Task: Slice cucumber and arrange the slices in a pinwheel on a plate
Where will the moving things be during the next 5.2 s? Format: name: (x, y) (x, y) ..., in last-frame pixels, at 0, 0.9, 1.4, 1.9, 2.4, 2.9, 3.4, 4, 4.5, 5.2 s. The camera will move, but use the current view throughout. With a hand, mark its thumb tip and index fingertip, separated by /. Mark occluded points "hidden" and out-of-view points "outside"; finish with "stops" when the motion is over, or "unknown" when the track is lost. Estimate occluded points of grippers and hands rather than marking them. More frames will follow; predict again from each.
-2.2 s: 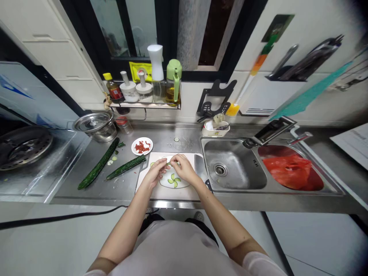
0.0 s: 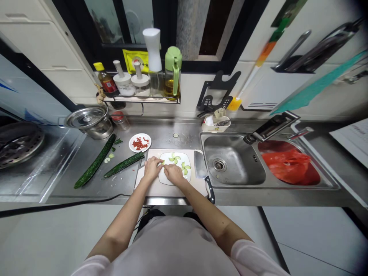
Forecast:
thin half-moon cucumber slice: hidden hidden hidden hidden (152, 161) (153, 161) (161, 164) (165, 162) (169, 162) (168, 162)
left hand: (163, 164)/(163, 162) (163, 164)/(164, 162) (163, 164)/(164, 162) (152, 160)/(151, 158) (151, 164)/(148, 162) (151, 163)/(151, 160) (163, 166)/(161, 161) (160, 157)/(166, 162) (167, 161)/(168, 157) (168, 163)/(164, 151)
right hand: (166, 169)/(165, 167) (166, 170)/(166, 168) (166, 169)/(166, 168) (174, 166)/(172, 164) (184, 171)/(181, 169) (187, 172)/(184, 171) (177, 163)/(176, 160) (170, 161)/(170, 162) stops

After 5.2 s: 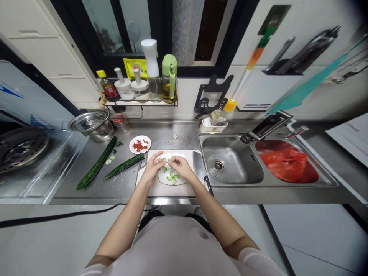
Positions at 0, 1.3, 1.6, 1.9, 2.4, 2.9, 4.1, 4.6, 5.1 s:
thin half-moon cucumber slice: (167, 161) (162, 164) stops
left hand: (167, 161)/(163, 151) (160, 166)/(159, 162) (160, 168)/(160, 166) (159, 167)/(160, 166) (160, 167)/(160, 164) (163, 165)/(161, 164) (162, 165)/(159, 163) (162, 165)/(162, 164) (150, 159)/(149, 156)
right hand: (168, 161)/(169, 164) (166, 162)/(165, 163) (166, 163)/(165, 165) (166, 164)/(165, 165) (166, 164)/(165, 164) (166, 164)/(165, 164) (168, 166)/(168, 166) (173, 163)/(172, 163) (189, 162)/(187, 161)

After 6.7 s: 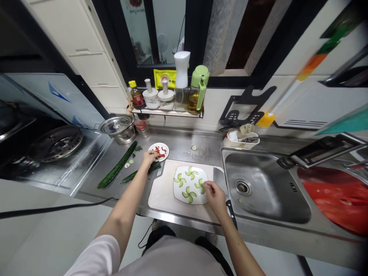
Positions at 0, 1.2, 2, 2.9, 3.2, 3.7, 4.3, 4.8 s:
small red chili piece: hidden (183, 162) (186, 173) (191, 173) stops
right hand: (205, 184)/(204, 184) (193, 165)/(191, 166) (192, 172)/(192, 173) (193, 172)/(193, 172) (193, 172)/(192, 172) (205, 172)/(203, 169) (196, 189)/(194, 187) (194, 187)/(192, 186)

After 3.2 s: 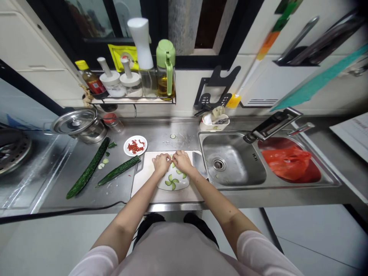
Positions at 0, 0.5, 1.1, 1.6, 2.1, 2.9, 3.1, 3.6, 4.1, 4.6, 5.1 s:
small red chili piece: hidden hidden hidden hidden (132, 143) (135, 144) (142, 145) (166, 153) (173, 157) (173, 160) (179, 168)
left hand: (171, 159)/(170, 159) (160, 154)/(160, 154) (129, 146)/(129, 145) (133, 146)/(133, 146) (134, 143)/(133, 145) (137, 139)/(136, 144) (144, 141)/(144, 146) (167, 153)/(167, 152) (172, 157)/(173, 156) (174, 161)/(173, 159) (178, 169)/(178, 168)
right hand: (173, 159)/(173, 160) (184, 157)/(182, 155) (176, 175)/(175, 173) (174, 174)/(173, 173) (176, 173)/(175, 172) (177, 174)/(175, 173) (175, 169)/(174, 168) (172, 157)/(170, 157) (174, 159)/(172, 159) (184, 162)/(183, 164) (185, 170)/(184, 171)

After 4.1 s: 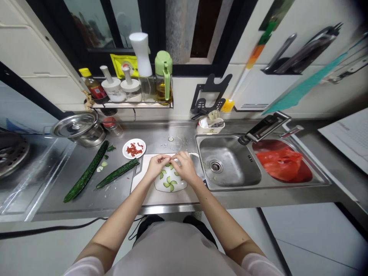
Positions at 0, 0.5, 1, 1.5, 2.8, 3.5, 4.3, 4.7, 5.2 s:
small red chili piece: (171, 158) (171, 162) (177, 170) (179, 172) (180, 171) hidden hidden hidden hidden
left hand: (171, 158)/(171, 158) (172, 162)/(171, 161) (176, 171)/(176, 170) (179, 171)/(178, 171) (178, 169)/(178, 168) (157, 163)/(157, 163) (148, 177)/(148, 176) stops
right hand: (172, 160)/(170, 161) (182, 164)/(181, 165) (182, 171)/(182, 173) (182, 172)/(182, 173) (183, 169)/(182, 170) (170, 165)/(169, 165) (139, 150)/(138, 151) (138, 149)/(137, 150) (141, 148)/(141, 149)

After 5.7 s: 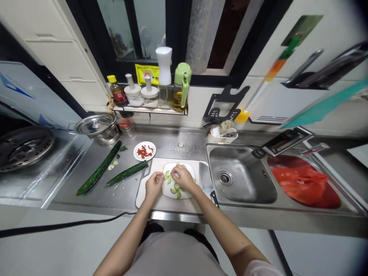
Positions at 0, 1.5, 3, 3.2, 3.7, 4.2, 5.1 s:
small red chili piece: (171, 174) (177, 190) (177, 190) (177, 190) (177, 191) (177, 191) hidden
left hand: (163, 176)/(163, 176) (174, 190)/(174, 188) (176, 189)/(175, 188) (176, 189)/(175, 188) (174, 186)/(174, 186) (167, 185)/(167, 183) (160, 184)/(160, 183)
right hand: (172, 174)/(171, 175) (181, 188)/(180, 188) (179, 188)/(179, 190) (179, 188)/(180, 189) (182, 177)/(181, 179) (155, 156)/(154, 156) (149, 152)/(148, 152)

